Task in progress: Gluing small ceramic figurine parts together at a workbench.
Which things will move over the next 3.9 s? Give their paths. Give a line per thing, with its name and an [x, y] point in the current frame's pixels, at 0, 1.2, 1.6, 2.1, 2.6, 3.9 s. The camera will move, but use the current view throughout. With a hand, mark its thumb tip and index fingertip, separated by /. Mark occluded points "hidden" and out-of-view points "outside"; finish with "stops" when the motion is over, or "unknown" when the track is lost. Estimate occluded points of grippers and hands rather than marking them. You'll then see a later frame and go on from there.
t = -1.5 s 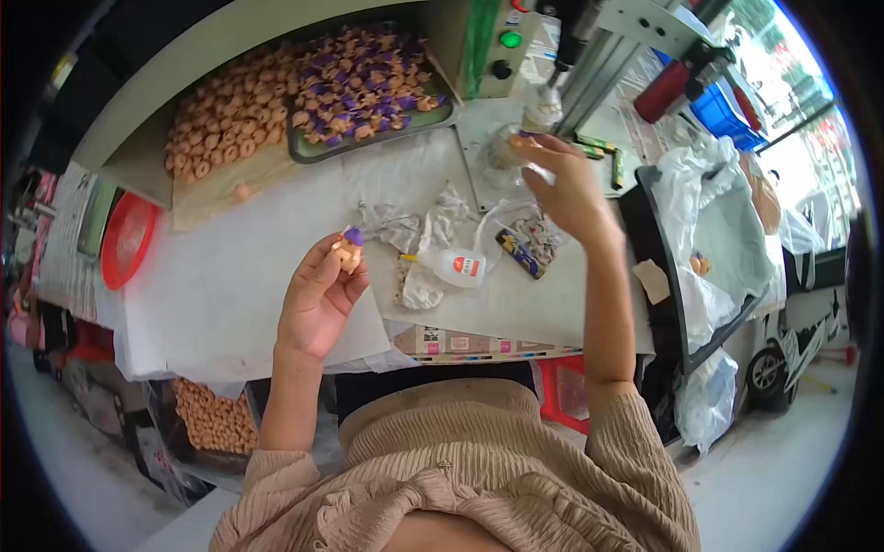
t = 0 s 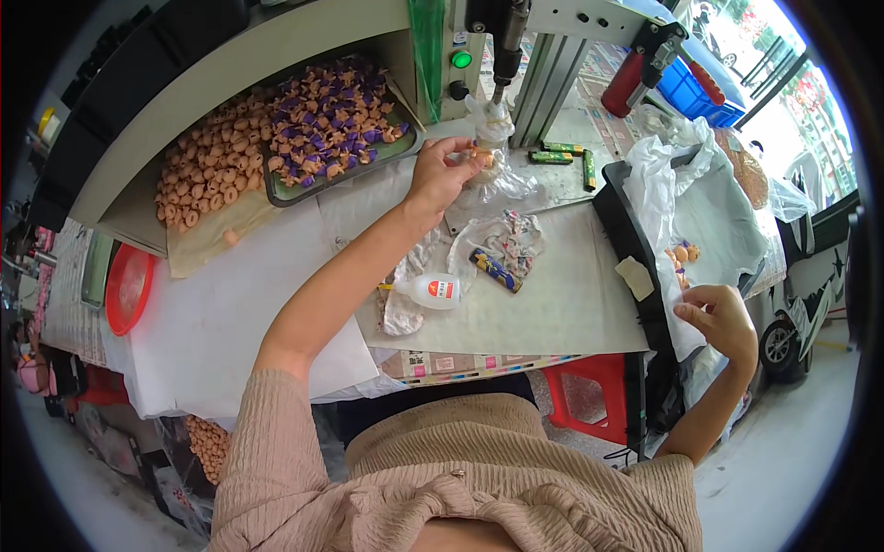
white glue bottle with yellow nozzle: [434, 290] [434, 290] [434, 290] [435, 309] [480, 299] [477, 317]
long cream press lever: hidden [609, 6] [634, 105] stops
peach figurine head: [231, 236] [231, 236] [231, 236] [282, 260] [363, 296] [405, 308]
left hand: [488, 161]/[478, 152] [463, 175]/[454, 154] [290, 214]/[286, 196] [219, 259]/[218, 247] [343, 303]/[351, 283] [390, 319]/[397, 296]
right hand: [675, 315]/[684, 311] [733, 15]/[660, 4] [584, 231]/[611, 177] [421, 328]/[421, 292] [446, 329]/[469, 293] [445, 333]/[467, 307]

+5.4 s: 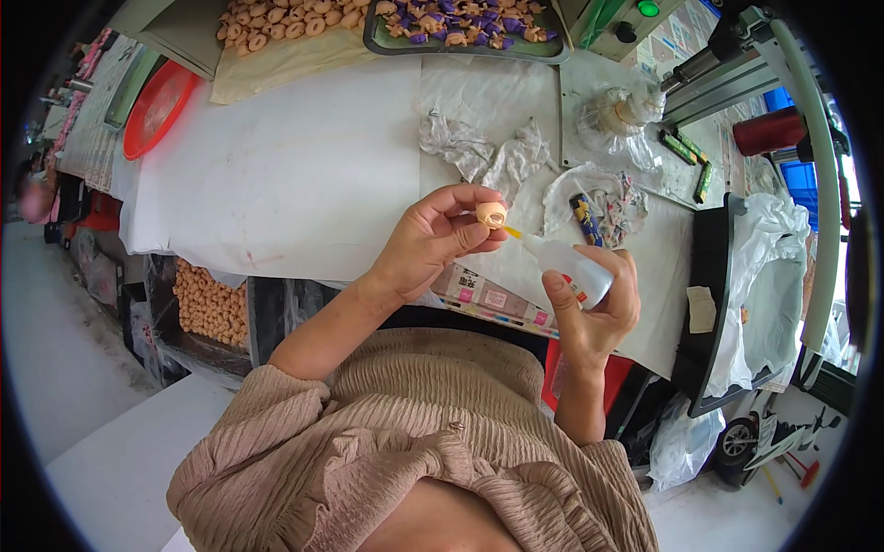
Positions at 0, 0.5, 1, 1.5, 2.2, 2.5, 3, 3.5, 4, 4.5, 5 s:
white glue bottle with yellow nozzle: [575, 272] [588, 267] [516, 215] [526, 215] stops
assembled peach and purple figurine: hidden hidden hidden hidden hidden hidden hidden [640, 97] [658, 105] [800, 285] [774, 315]
peach figurine head: [490, 215] [487, 210] [395, 163] [372, 168] [420, 175] [442, 201] [474, 196] [492, 173] [463, 139] [462, 122] [622, 93]
purple and peach figurine body: hidden hidden hidden hidden [475, 174] [488, 195] [516, 194] [512, 162] [473, 127] [455, 104] [610, 72]
left hand: [486, 226]/[496, 195] [483, 224]/[491, 190] [392, 180]/[404, 141] [374, 186]/[388, 146] [423, 186]/[444, 147] [452, 213]/[468, 174] [483, 208]/[499, 179] [485, 175]/[496, 160] [448, 143]/[459, 126] [446, 120]/[458, 103] [612, 92]/[612, 92]
right hand: [545, 271]/[578, 253] [559, 264]/[592, 249] [508, 211]/[524, 193] [468, 26]/[467, 20] [474, 192]/[472, 149] [488, 213]/[484, 179] [519, 208]/[516, 177] unknown

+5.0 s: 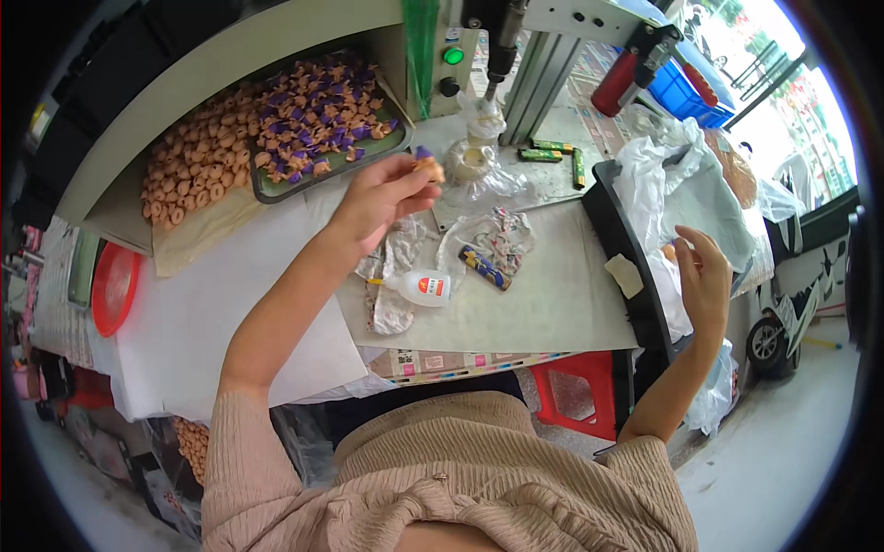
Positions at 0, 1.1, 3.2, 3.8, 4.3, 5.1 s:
white glue bottle with yellow nozzle: [424, 287] [424, 287] [424, 287] [429, 310] [466, 303] [490, 302]
long cream press lever: hidden outside [626, 106] stops
peach figurine head: [431, 171] [457, 158] hidden hidden hidden hidden
handful of peach figurine heads: hidden hidden [191, 209] [253, 294] [331, 345] [339, 349]
peach figurine head: hidden hidden hidden [250, 267] [336, 316] [356, 323]
left hand: [428, 171]/[434, 168] [467, 176]/[459, 155] [184, 185]/[194, 189] [235, 259]/[250, 249] [317, 314]/[345, 298] [349, 334]/[368, 303]

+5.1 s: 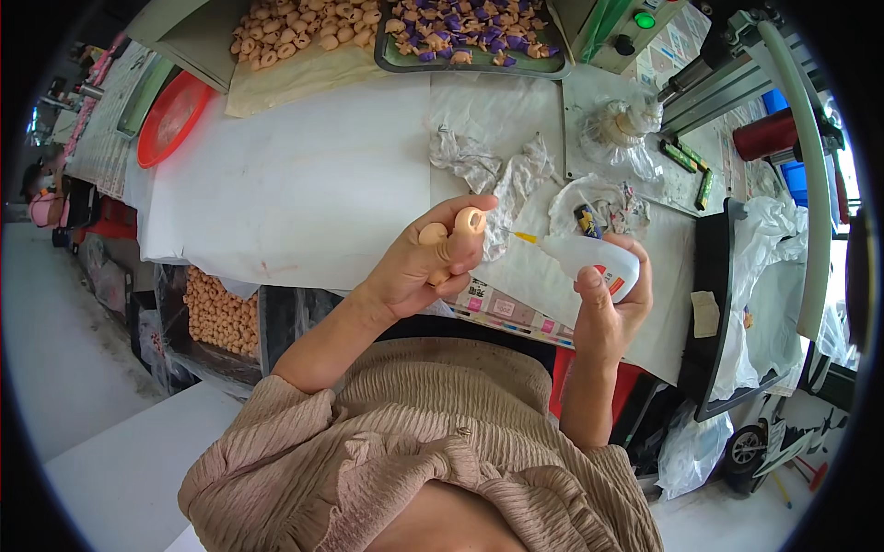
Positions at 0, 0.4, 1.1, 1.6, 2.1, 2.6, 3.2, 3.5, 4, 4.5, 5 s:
white glue bottle with yellow nozzle: [599, 265] [595, 265] [578, 265] [581, 268] [584, 277] [581, 277] [575, 246] [526, 229] [535, 219] stops
handful of peach figurine heads: [437, 241] [445, 236] [447, 236] [447, 235] [445, 233] [442, 234] [425, 226] [384, 203] [352, 199] [349, 208] [401, 211]
peach figurine head: [471, 221] [478, 221] [489, 224] [489, 224] [491, 223] [488, 223] [471, 209] [429, 182] [394, 171] [389, 180] [454, 203]
purple and peach figurine body: hidden hidden hidden hidden hidden hidden hidden hidden [443, 40] [436, 55] [485, 201]
left hand: [461, 229]/[490, 204] [482, 230]/[501, 210] [484, 226]/[501, 217] [483, 228]/[499, 215] [487, 231]/[498, 206] [487, 235]/[497, 205] [457, 208]/[483, 196] [411, 184]/[444, 170] [372, 173]/[409, 158] [375, 186]/[401, 168] [450, 205]/[462, 191]
right hand: [581, 268]/[604, 243] [574, 268]/[602, 240] [550, 270]/[583, 245] [558, 269]/[588, 247] [558, 276]/[591, 253] [558, 277]/[590, 256] [555, 251]/[585, 234] [514, 236]/[537, 218] [455, 36]/[435, 22] [457, 67]/[445, 51] [485, 210]/[483, 190]

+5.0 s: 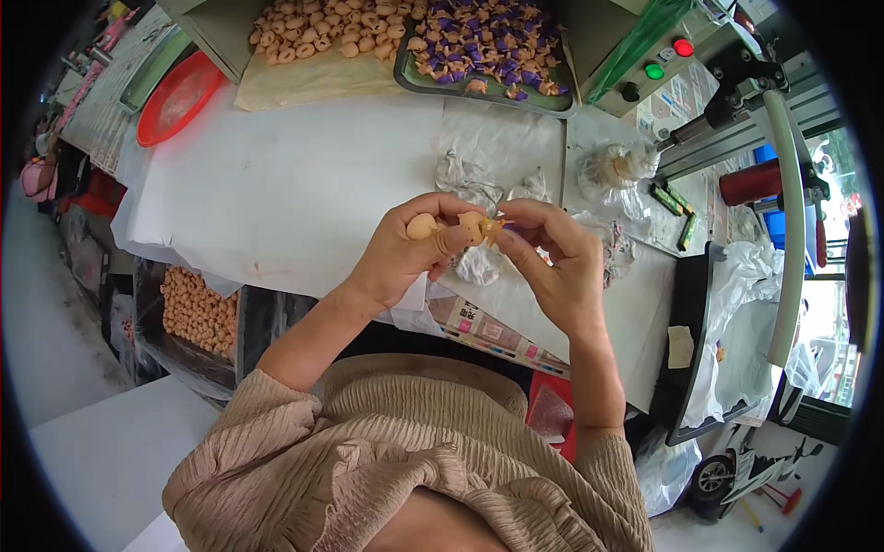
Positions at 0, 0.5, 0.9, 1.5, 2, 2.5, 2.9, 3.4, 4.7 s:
peach figurine head: hidden hidden hidden [648, 166] [717, 275] [742, 338] [748, 351] hidden hidden
purple and peach figurine body: hidden hidden hidden [655, 160] [657, 153] [746, 333] [752, 345] hidden hidden
handful of peach figurine heads: [421, 228] [437, 236] [439, 228] [447, 245] [484, 221] [454, 204] [572, 169] [624, 154] [500, 166]
peach figurine head: [472, 226] [489, 248] [492, 242] [493, 210] [517, 195] [486, 176] [620, 166] [643, 167] hidden
purple and peach figurine body: [503, 228] [512, 252] [516, 244] [511, 194] [525, 173] [485, 152] [622, 146] [651, 162] hidden
left hand: [471, 228]/[480, 216] [492, 255]/[489, 246] [487, 232]/[491, 235] [478, 195]/[501, 202] [504, 176]/[522, 180] [479, 162]/[494, 158] [623, 157]/[615, 161] [643, 172]/[639, 157] [512, 128]/[529, 140]
right hand: [502, 236]/[501, 217] [514, 258]/[512, 235] [519, 246]/[517, 221] unknown

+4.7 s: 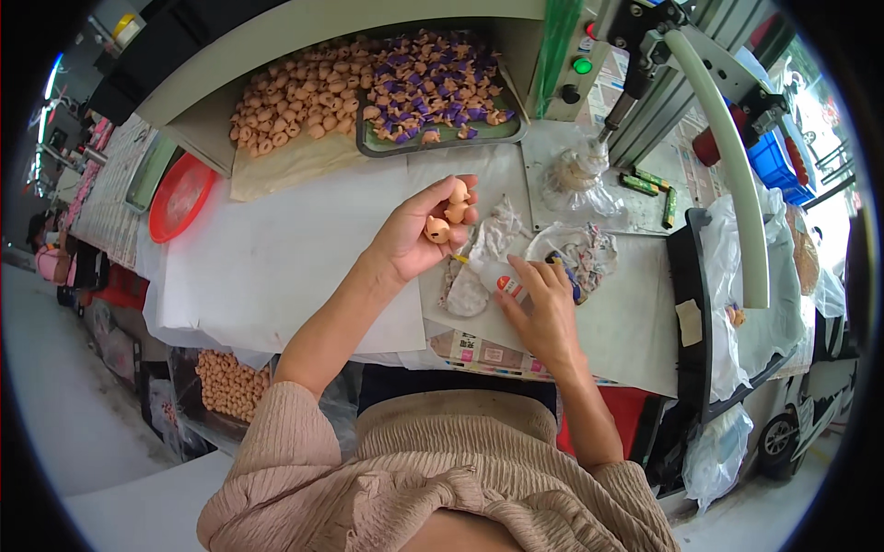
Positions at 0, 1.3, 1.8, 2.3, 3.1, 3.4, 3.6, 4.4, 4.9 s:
white glue bottle with yellow nozzle: [503, 282] [535, 303] [535, 299] [540, 305] [542, 293] [503, 276] [479, 273] [463, 291] [463, 291]
handful of peach figurine heads: [449, 214] [447, 287] [448, 288] [447, 287] [442, 283] [406, 273] [380, 271] [359, 303] [408, 292]
purple and peach figurine body: hidden hidden hidden hidden hidden hidden hidden [413, 134] [463, 269]
left hand: [449, 178]/[470, 183] [460, 290]/[471, 265] [462, 291]/[472, 266] [464, 295]/[471, 263] [460, 291]/[464, 255] [424, 279]/[424, 239] [389, 272]/[391, 234] [366, 283]/[374, 248] [424, 285]/[441, 258]
right hand: [507, 294]/[515, 262] [511, 314]/[538, 288] [517, 307]/[540, 284] [521, 310]/[547, 288] [527, 299]/[551, 281] [503, 279]/[520, 262] [484, 279]/[501, 259] [414, 144]/[422, 133] [455, 281]/[454, 253]

